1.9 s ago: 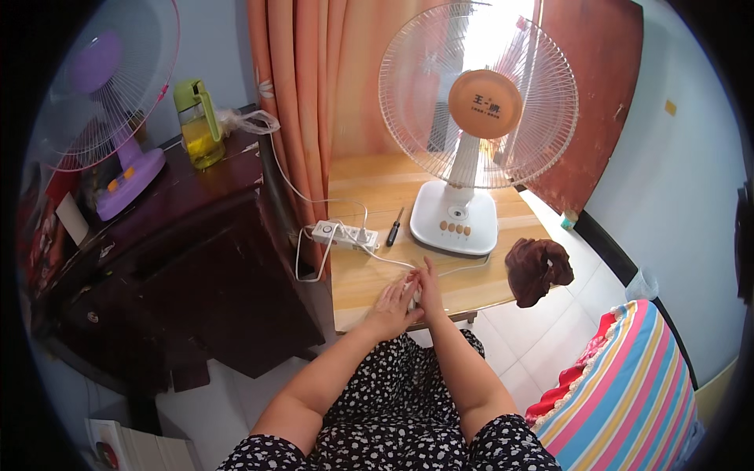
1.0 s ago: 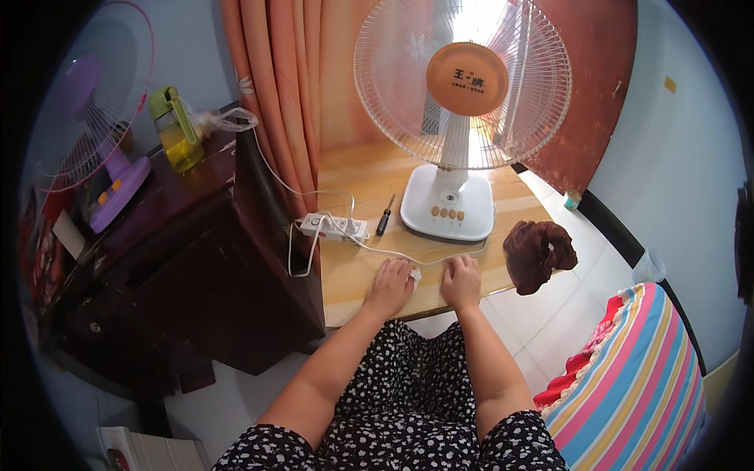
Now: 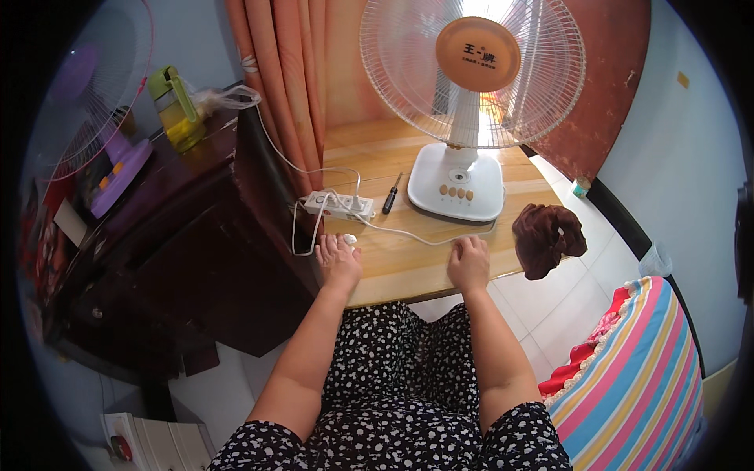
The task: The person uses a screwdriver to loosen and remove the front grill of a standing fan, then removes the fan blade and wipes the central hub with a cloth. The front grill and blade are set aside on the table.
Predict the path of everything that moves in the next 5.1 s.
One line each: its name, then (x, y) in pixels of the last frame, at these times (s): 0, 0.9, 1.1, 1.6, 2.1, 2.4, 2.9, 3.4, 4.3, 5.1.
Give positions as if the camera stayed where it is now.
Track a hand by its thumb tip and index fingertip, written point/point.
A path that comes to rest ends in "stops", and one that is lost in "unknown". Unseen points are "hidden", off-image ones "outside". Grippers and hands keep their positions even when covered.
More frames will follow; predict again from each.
crumpled white tissue: (350, 240) (376, 245) (402, 248) (404, 251) (401, 249) (403, 253) (407, 251) (407, 251) (402, 251) (400, 251)
left hand: (355, 250)/(336, 234) (371, 248)/(374, 240) (401, 250)/(398, 243) (404, 254)/(403, 244) (401, 253)/(405, 244) (402, 254)/(405, 248) (406, 254)/(408, 248) (407, 253)/(409, 245) (403, 253)/(405, 246) (402, 252)/(404, 247)

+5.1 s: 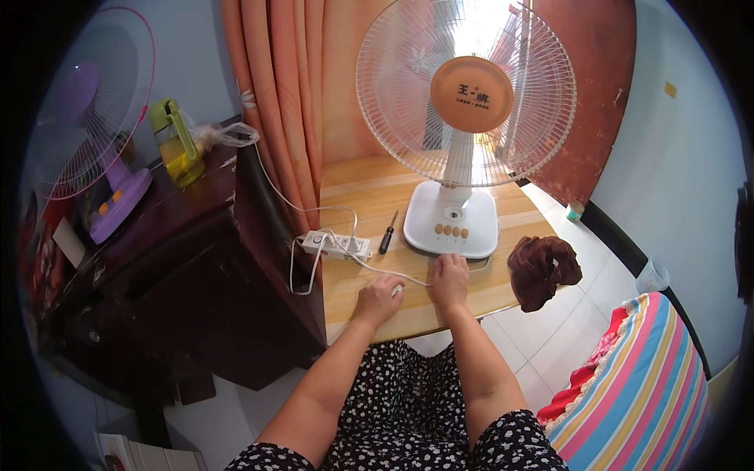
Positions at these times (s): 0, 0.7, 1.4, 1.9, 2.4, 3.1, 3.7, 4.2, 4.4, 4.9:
crumpled white tissue: (397, 290) (397, 289) (397, 289) (397, 289) (397, 289) (397, 288) (400, 289) (400, 288) (399, 288) (411, 269)

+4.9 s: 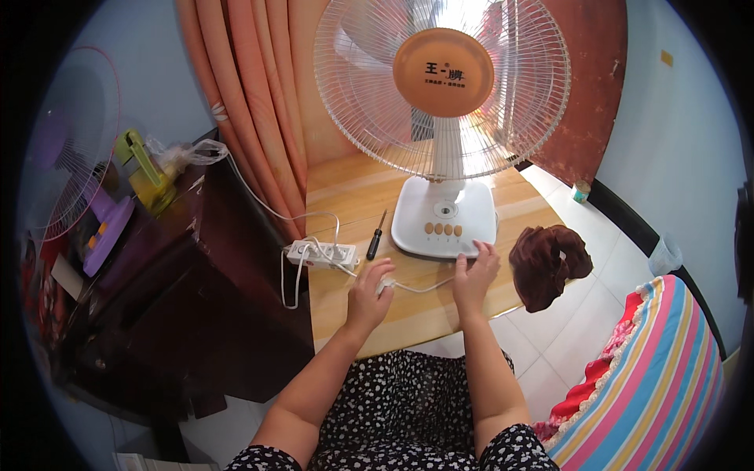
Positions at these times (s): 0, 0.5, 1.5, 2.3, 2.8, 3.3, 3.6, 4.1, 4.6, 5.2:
white and orange table fan: (444, 108) (442, 112) (434, 126) (444, 136) stops
black-handled screwdriver: (377, 237) (377, 237) (377, 237) (377, 237) (377, 227) (364, 210) (342, 196) (429, 254) (490, 258) (479, 229)
crumpled white tissue: (385, 284) (411, 215) (410, 258) (425, 247) (386, 231) (386, 241) stops
left hand: (387, 285)/(391, 268) (395, 223)/(393, 212) (380, 258)/(377, 249) (395, 251)/(400, 240) (380, 228)/(372, 230) (377, 219)/(363, 216) (359, 200)/(353, 193) (428, 260)/(425, 243) (406, 214)/(415, 209) (406, 214)/(413, 213)
right hand: (463, 255)/(476, 241) (469, 245)/(486, 230) (475, 276)/(484, 278) (465, 271)/(479, 254) (476, 266)/(484, 249) (462, 266)/(463, 254) (463, 264)/(463, 252) (450, 267)/(438, 277) (508, 260)/(504, 258) (502, 233)/(495, 233)

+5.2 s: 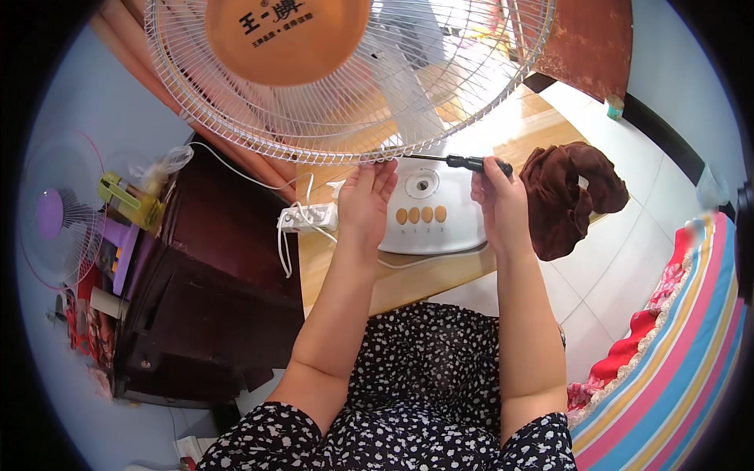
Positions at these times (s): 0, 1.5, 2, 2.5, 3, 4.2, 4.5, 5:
left hand: (365, 160)/(377, 157) (368, 162)/(372, 155) (396, 159)/(392, 147) (396, 158)/(393, 146) (394, 160)/(392, 146) (369, 167)/(378, 159) stops
right hand: (490, 161)/(484, 163) (485, 154)/(480, 156) (486, 144)/(480, 157) (481, 160)/(484, 154) (489, 145)/(484, 160) (481, 165)/(483, 154) (491, 149)/(477, 159) (489, 154)/(479, 162)

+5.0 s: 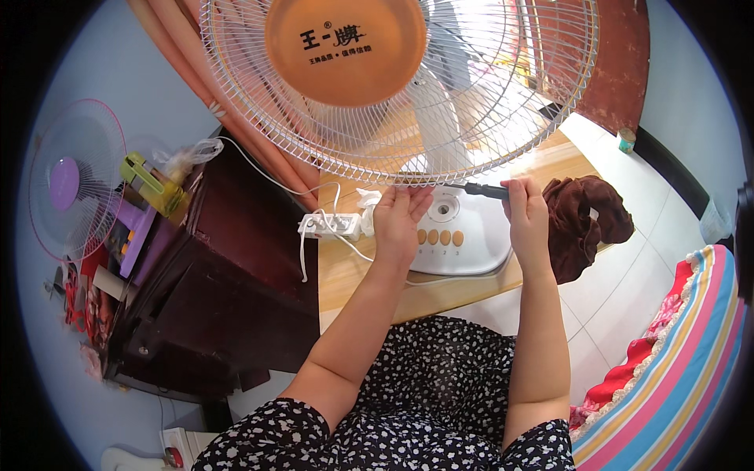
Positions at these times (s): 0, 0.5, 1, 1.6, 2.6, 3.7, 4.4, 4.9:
right hand: (512, 181)/(502, 188) (505, 198)/(507, 191) (513, 172)/(502, 193) (519, 163)/(507, 175) (512, 171)/(506, 182) (515, 174)/(500, 195) (506, 185)/(509, 184) (509, 169)/(503, 177)

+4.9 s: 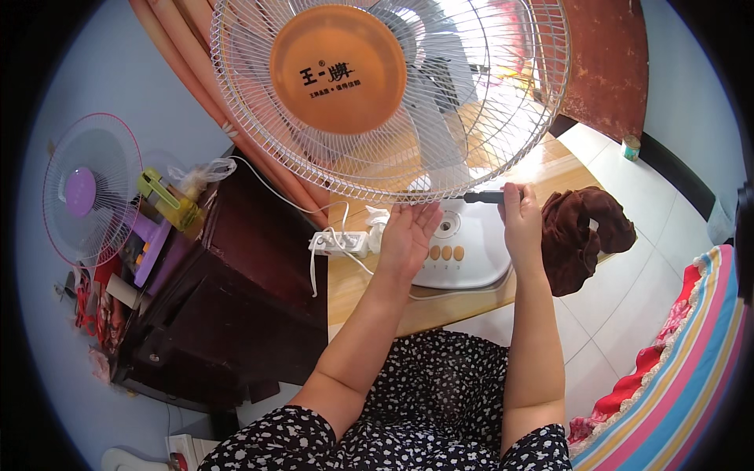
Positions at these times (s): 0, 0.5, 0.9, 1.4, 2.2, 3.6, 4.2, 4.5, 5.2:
black-handled screwdriver: (476, 197) (475, 198) (474, 203) (473, 201) (471, 198) (469, 200) (467, 200) (457, 203) (456, 200)
left hand: (404, 204)/(413, 193) (404, 203)/(415, 193) (406, 206)/(413, 195) (435, 202)/(442, 195) (440, 199)/(442, 189) (441, 198)/(448, 195) (443, 199)/(446, 195) (438, 199)/(445, 196) (382, 201)/(389, 193)
right hand: (507, 184)/(502, 193) (507, 190)/(501, 194) (503, 202)/(503, 199) (503, 205)/(504, 197) (507, 197)/(507, 193) (501, 201)/(503, 201) (509, 193)/(507, 200) (493, 209)/(493, 203) (490, 194)/(482, 206)

